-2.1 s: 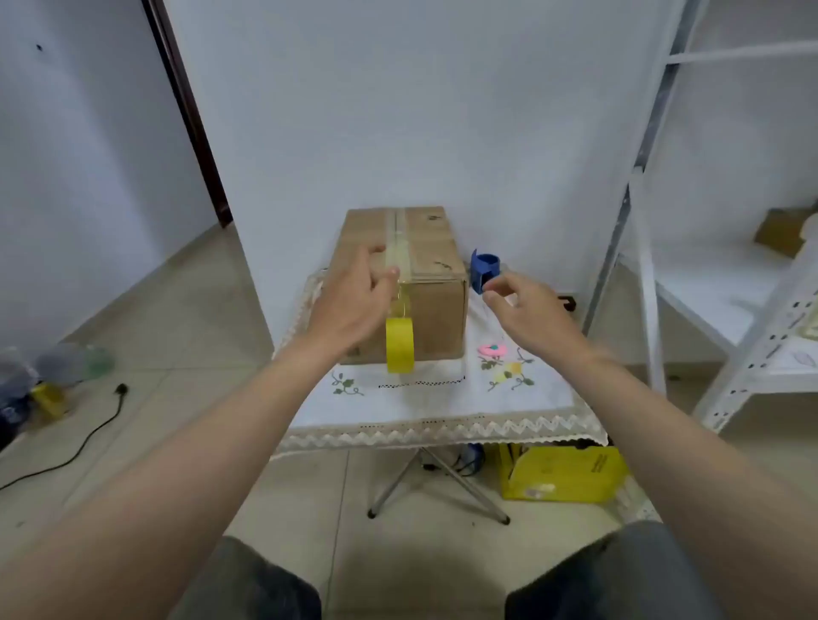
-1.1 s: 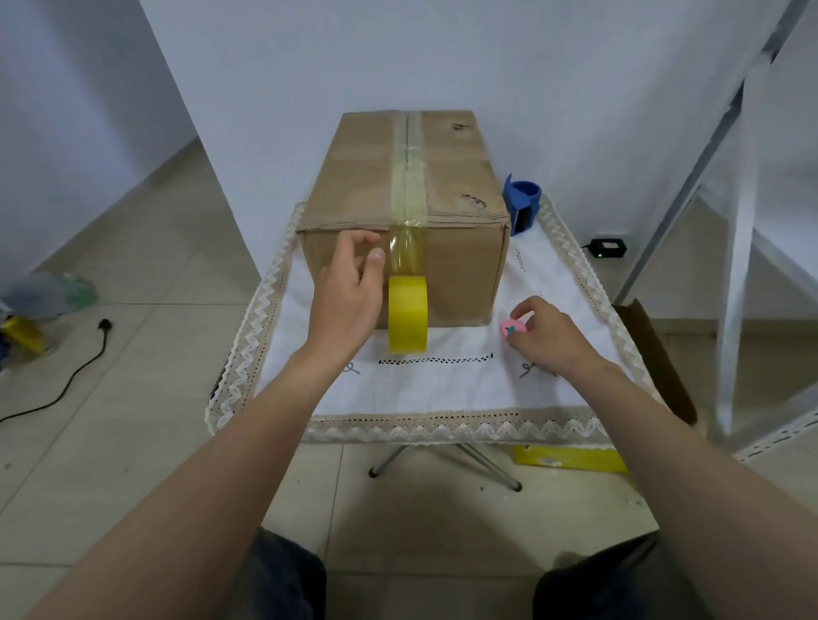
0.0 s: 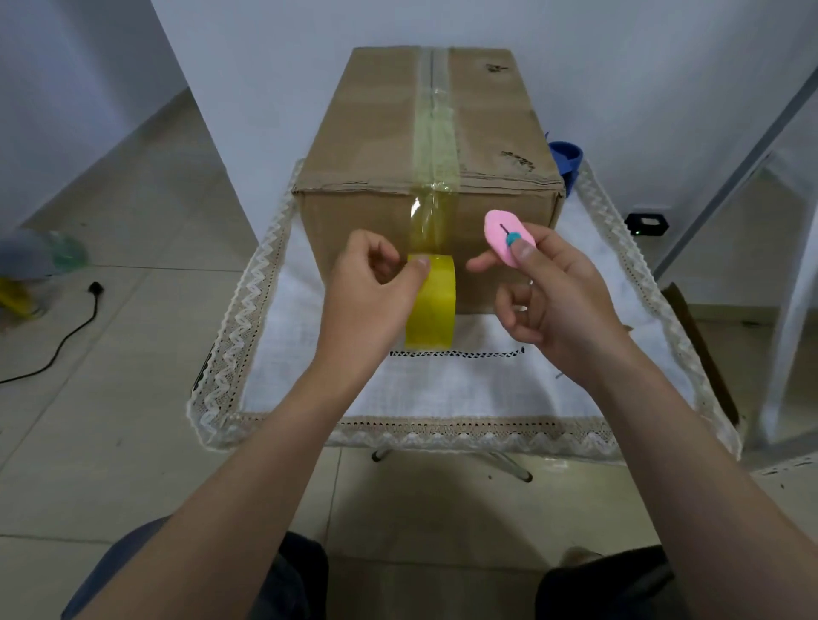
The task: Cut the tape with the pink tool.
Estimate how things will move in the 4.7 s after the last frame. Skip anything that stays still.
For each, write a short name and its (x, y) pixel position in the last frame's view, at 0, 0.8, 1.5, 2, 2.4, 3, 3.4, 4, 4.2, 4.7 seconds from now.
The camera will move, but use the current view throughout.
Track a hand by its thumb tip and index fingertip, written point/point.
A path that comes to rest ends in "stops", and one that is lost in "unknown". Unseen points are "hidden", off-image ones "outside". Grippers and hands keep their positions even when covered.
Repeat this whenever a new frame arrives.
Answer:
small pink cutter: (510, 238) (492, 274) (476, 263) (486, 252) (497, 246) (458, 248) (446, 244) (426, 243) (424, 241) (438, 245)
left hand: (422, 252)/(400, 260) (476, 254)/(478, 246) (447, 247)/(454, 224) (452, 243)/(463, 222) (421, 248)/(396, 242) (441, 266)/(426, 249) (458, 269)/(432, 245) (450, 278)/(425, 252) stops
right hand: (512, 247)/(495, 240) (479, 276)/(472, 276) (463, 253)/(460, 265) (476, 237)/(459, 259) (477, 246)/(499, 254) (439, 250)/(454, 252) (425, 248)/(436, 250) (411, 246)/(425, 251) (409, 245)/(423, 250) (418, 254)/(434, 256)

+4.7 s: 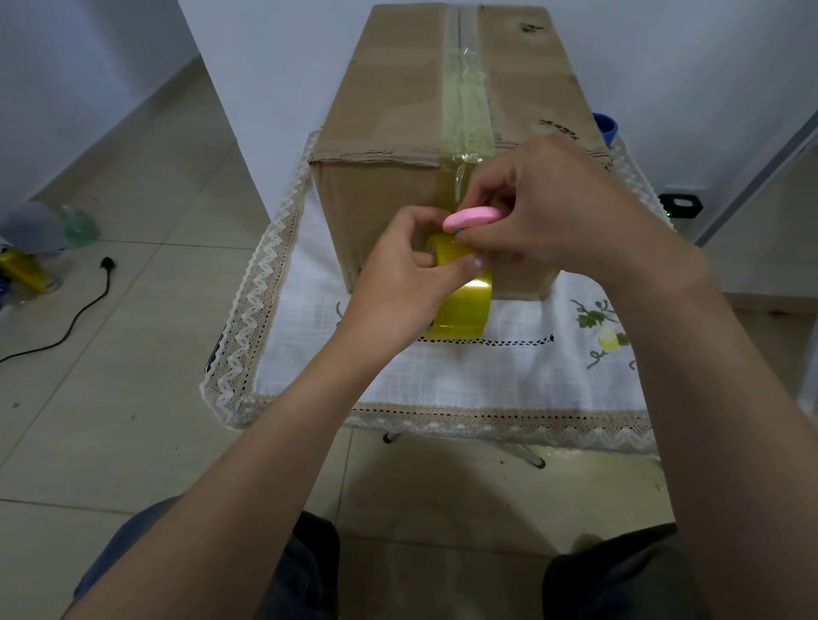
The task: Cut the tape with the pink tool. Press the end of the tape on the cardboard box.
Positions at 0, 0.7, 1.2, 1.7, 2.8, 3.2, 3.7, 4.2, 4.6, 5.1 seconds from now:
yellow tape roll: (460, 286) (460, 286) (458, 289) (458, 317) (470, 317) (512, 295) (639, 260) (628, 251) (635, 250) (635, 250)
small pink cutter: (473, 219) (468, 216) (485, 222) (504, 229) (611, 299) stops
left hand: (483, 259)/(456, 224) (485, 257)/(455, 224) (482, 259)/(450, 226) (491, 276)/(447, 221) (471, 254)/(444, 218) (446, 220)/(448, 221) (440, 211)/(454, 225) (441, 213)/(445, 227) stops
right hand: (447, 230)/(464, 232) (446, 228)/(463, 232) (460, 239)/(477, 233) (482, 238)/(502, 240) (471, 263)/(478, 322) (501, 271)/(503, 290) (615, 262)/(649, 270) (603, 233)/(607, 229) (536, 177)/(523, 227) (465, 214)/(466, 246)

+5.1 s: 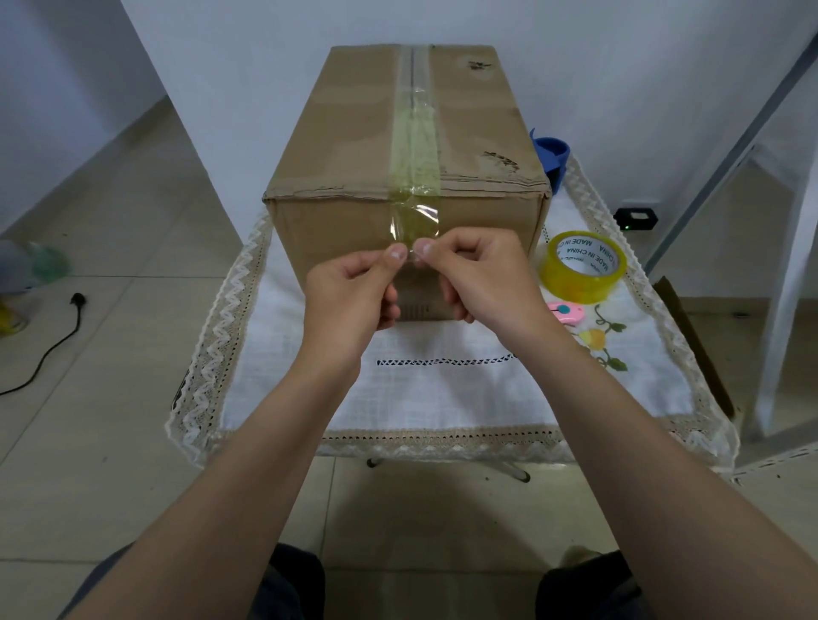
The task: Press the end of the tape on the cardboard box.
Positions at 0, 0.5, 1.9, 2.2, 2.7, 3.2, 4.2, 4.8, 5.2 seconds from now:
left hand: (399, 245)/(407, 257) (404, 248)/(410, 257) (403, 245)/(408, 255) (403, 244)/(408, 255) (402, 244)/(408, 252) (404, 246)/(406, 253) (415, 198)/(397, 165) (414, 233)/(395, 169) (420, 196)/(396, 169)
right hand: (421, 240)/(424, 270) (426, 242)/(425, 269) (399, 221)/(428, 169) (397, 206)/(431, 175) (397, 201)/(437, 189) (408, 199)/(436, 186) (423, 183)/(435, 186) (411, 225)/(435, 185) (426, 188)/(437, 189)

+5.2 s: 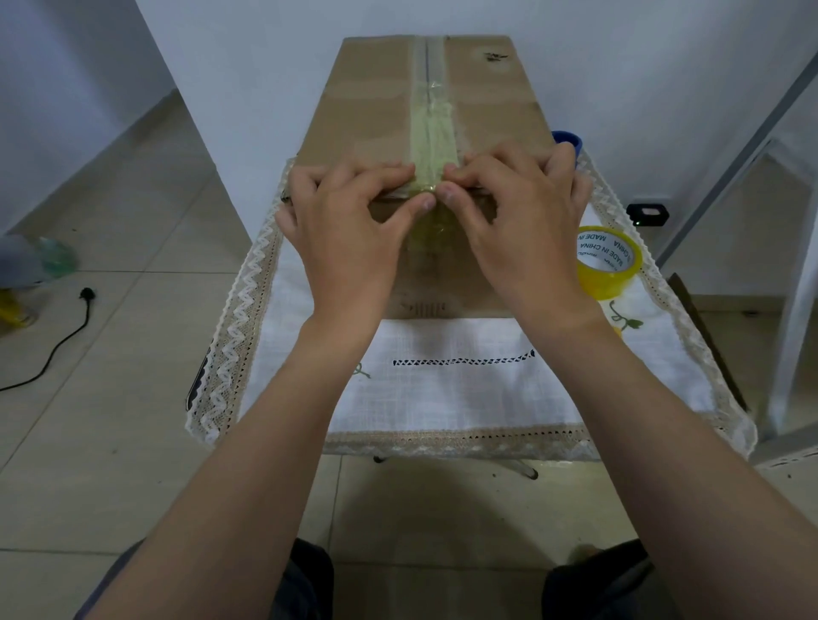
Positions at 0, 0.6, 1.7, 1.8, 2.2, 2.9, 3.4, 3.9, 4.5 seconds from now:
left hand: (437, 188)/(412, 161) (432, 231)/(408, 167) (426, 186)/(410, 174) (426, 181)/(410, 177) (437, 224)/(408, 171) (414, 221)/(408, 166) (431, 234)/(407, 171) (425, 183)/(412, 176) (426, 232)/(402, 168)
right hand: (443, 179)/(453, 181) (438, 237)/(454, 177) (447, 195)/(453, 172) (448, 188)/(453, 174) (438, 228)/(461, 181) (435, 191)/(469, 180) (433, 250)/(474, 175) (445, 182)/(460, 177) (438, 238)/(469, 180)

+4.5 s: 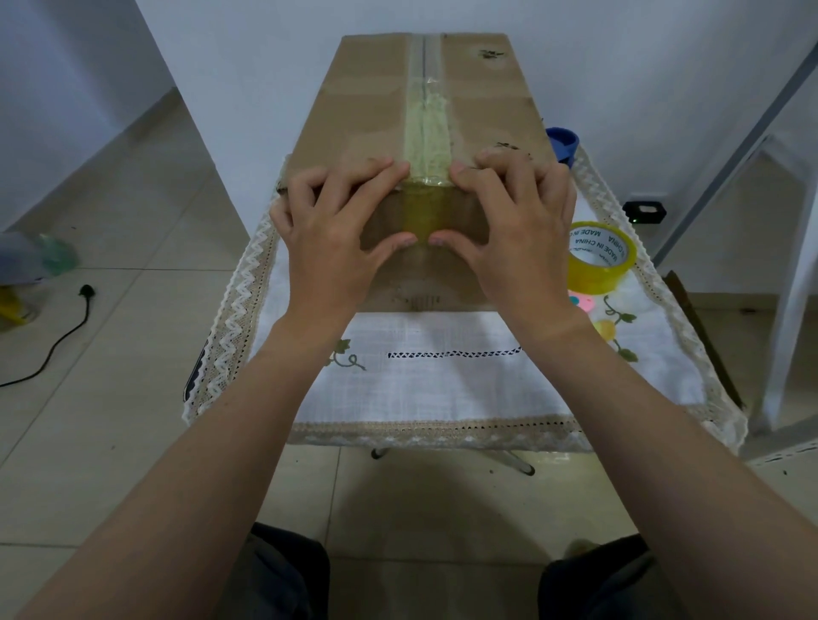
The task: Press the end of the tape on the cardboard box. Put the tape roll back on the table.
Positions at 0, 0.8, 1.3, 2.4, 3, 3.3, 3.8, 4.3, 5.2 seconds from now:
yellow tape roll: (597, 258) (597, 258) (597, 258) (597, 258) (597, 258) (604, 255) (614, 249) (471, 317) (468, 322)
small pink cutter: (575, 303) (575, 303) (575, 303) (575, 301) (548, 304) stops
left hand: (420, 226)/(395, 162) (411, 234)/(394, 155) (479, 245)/(484, 219) (463, 293)/(457, 314) (467, 298)/(466, 315) (473, 298)/(473, 317) (526, 285)/(538, 294) (487, 319)/(498, 310) (484, 346)/(485, 339)
right hand: (432, 232)/(462, 174) (497, 218)/(473, 170) (579, 249)/(570, 220) (581, 288)/(559, 285) (527, 301)/(542, 294) (552, 263)/(561, 270) (623, 225)/(630, 240) (510, 278)/(521, 256) (513, 306)/(510, 304)

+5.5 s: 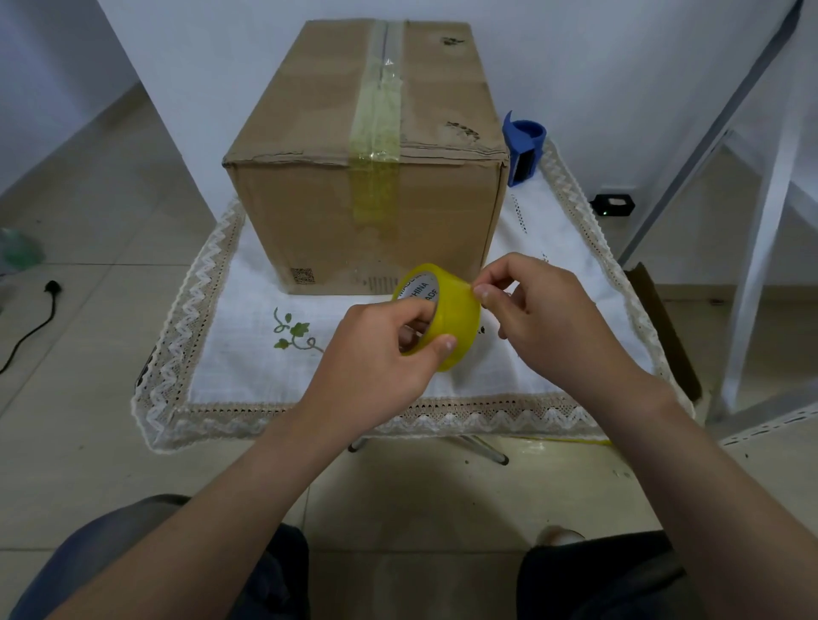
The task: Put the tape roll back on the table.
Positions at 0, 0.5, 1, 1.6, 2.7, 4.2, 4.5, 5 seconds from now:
yellow tape roll: (436, 316) (435, 312) (437, 313) (435, 318) (442, 343) (453, 339) stops
left hand: (449, 335)/(442, 334) (450, 321)/(445, 326) (452, 327)/(450, 327) (449, 325)/(442, 330) (443, 303)/(418, 342) (425, 274)/(446, 281) (430, 270)/(453, 270) (430, 280)/(425, 274)
right hand: (479, 286)/(476, 294) (475, 286)/(473, 287) (479, 285)/(476, 291) (462, 282)/(474, 276) (459, 279)/(464, 289) (469, 269)/(465, 275) stops

